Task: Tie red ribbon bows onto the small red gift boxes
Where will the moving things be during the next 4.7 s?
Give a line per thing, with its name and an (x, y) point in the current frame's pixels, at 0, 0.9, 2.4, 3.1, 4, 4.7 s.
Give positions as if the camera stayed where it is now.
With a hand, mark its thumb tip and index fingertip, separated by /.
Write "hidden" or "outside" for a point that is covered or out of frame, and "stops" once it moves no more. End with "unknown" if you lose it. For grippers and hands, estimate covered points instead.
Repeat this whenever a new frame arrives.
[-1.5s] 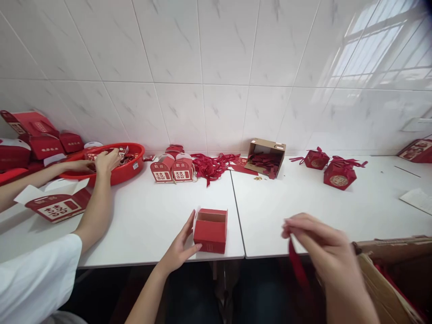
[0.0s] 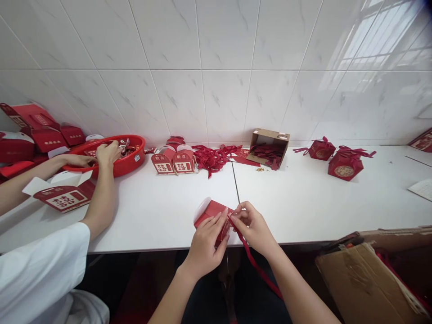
small red gift box: (213, 222) (215, 224) (218, 223) (223, 228) (225, 229) (227, 230)
red satin ribbon: (251, 259) (238, 228) (231, 225) (223, 223) (223, 224) (216, 216)
left hand: (226, 236)/(229, 210) (211, 213)/(194, 192) (212, 209)/(200, 198) (209, 216)/(206, 209) stops
right hand: (232, 216)/(237, 216) (257, 223)/(252, 227) (238, 218)/(237, 223) (219, 214)/(225, 221) (218, 217)/(224, 223) (217, 214)/(221, 223)

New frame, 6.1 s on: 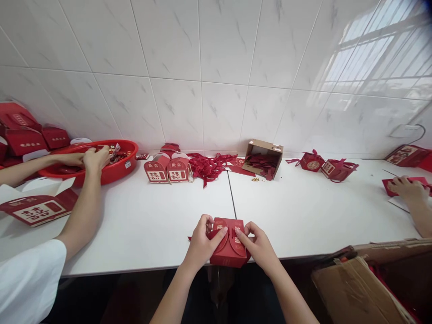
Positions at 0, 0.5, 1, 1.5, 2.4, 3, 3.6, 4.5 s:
small red gift box: (228, 242) (229, 243) (230, 240) (230, 241) (235, 249) stops
red satin ribbon: (228, 234) (232, 233) (237, 229) (233, 229) (228, 226) (239, 231) (240, 236) (244, 197)
left hand: (223, 227)/(214, 227) (214, 228)/(210, 237) (216, 225)/(201, 236) (210, 230)/(204, 235) (182, 225)/(185, 219) (216, 191)/(214, 183) (224, 182)/(224, 180) (243, 200)/(241, 207)
right hand: (238, 230)/(247, 238) (251, 228)/(256, 231) (266, 233)/(275, 245) (261, 228)/(265, 236) (273, 222)/(268, 223) (276, 194)/(271, 189) (273, 186)/(265, 182) (254, 202)/(247, 197)

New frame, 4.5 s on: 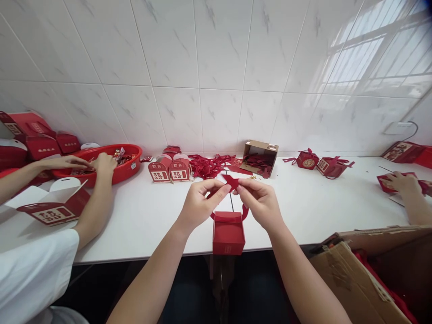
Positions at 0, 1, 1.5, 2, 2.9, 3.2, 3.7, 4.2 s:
red satin ribbon: (231, 184) (225, 199) (229, 208) (225, 222) (224, 221) (225, 224) (224, 230) (228, 229)
left hand: (230, 186)/(229, 193) (223, 187)/(235, 204) (190, 218)/(193, 209) (174, 250)/(175, 246) (218, 226)/(219, 215) (210, 222)/(211, 219) (212, 237)/(212, 246) (222, 231)/(229, 223)
right hand: (238, 187)/(234, 185) (244, 196)/(229, 199) (277, 206)/(272, 204) (285, 228)/(284, 226) (238, 219)/(241, 212) (244, 221)/(254, 223) (246, 221)/(244, 228) (226, 232)/(226, 236)

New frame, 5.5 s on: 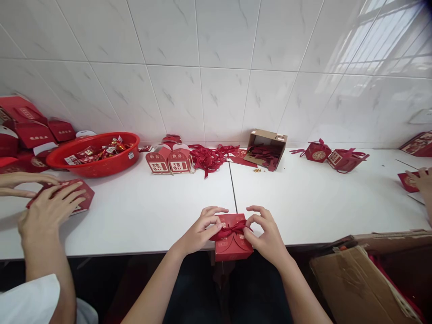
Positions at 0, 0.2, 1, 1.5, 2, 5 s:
small red gift box: (232, 238) (233, 237) (232, 237) (291, 202) (345, 176) (345, 176)
red satin ribbon: (232, 229) (232, 230) (231, 227) (298, 192) (354, 169) (354, 169)
left hand: (220, 223)/(222, 234) (219, 222)/(218, 235) (197, 224)/(207, 229) (187, 218)/(192, 212) (200, 200)/(199, 195) (202, 234)/(200, 224)
right hand: (248, 229)/(249, 231) (252, 232)/(254, 234) (250, 235)/(252, 223) (272, 217)/(306, 208) (276, 220)/(283, 213) unknown

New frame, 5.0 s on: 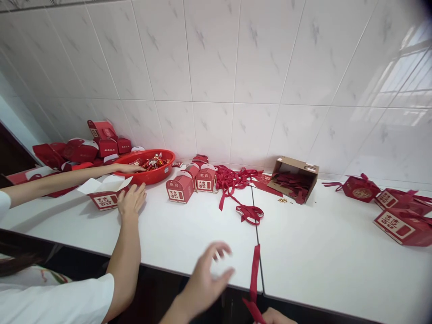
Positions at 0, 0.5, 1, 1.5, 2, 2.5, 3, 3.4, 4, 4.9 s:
small red gift box: (180, 187) (201, 213) (227, 247) (239, 255) stops

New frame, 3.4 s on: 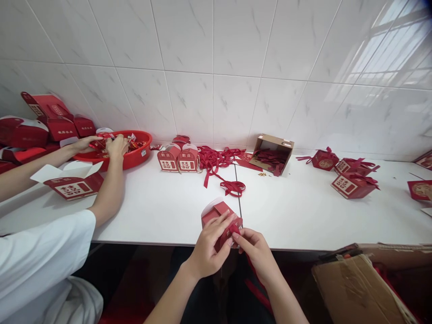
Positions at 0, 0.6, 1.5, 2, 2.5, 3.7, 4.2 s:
red satin ribbon: (248, 261) (247, 261) (248, 258) (247, 257) (237, 230) (237, 222) (220, 223)
left hand: (229, 240)/(237, 216) (230, 243)/(233, 216) (227, 238)/(235, 220) (225, 228)/(230, 213) (229, 226)/(235, 227) (226, 214)/(216, 195) (210, 209)/(206, 201)
right hand: (234, 233)/(232, 242) (234, 231)/(232, 240) (235, 230)/(233, 240) (235, 231)/(233, 240) (235, 231)/(232, 240) (244, 210)/(243, 217) (220, 212)/(223, 219)

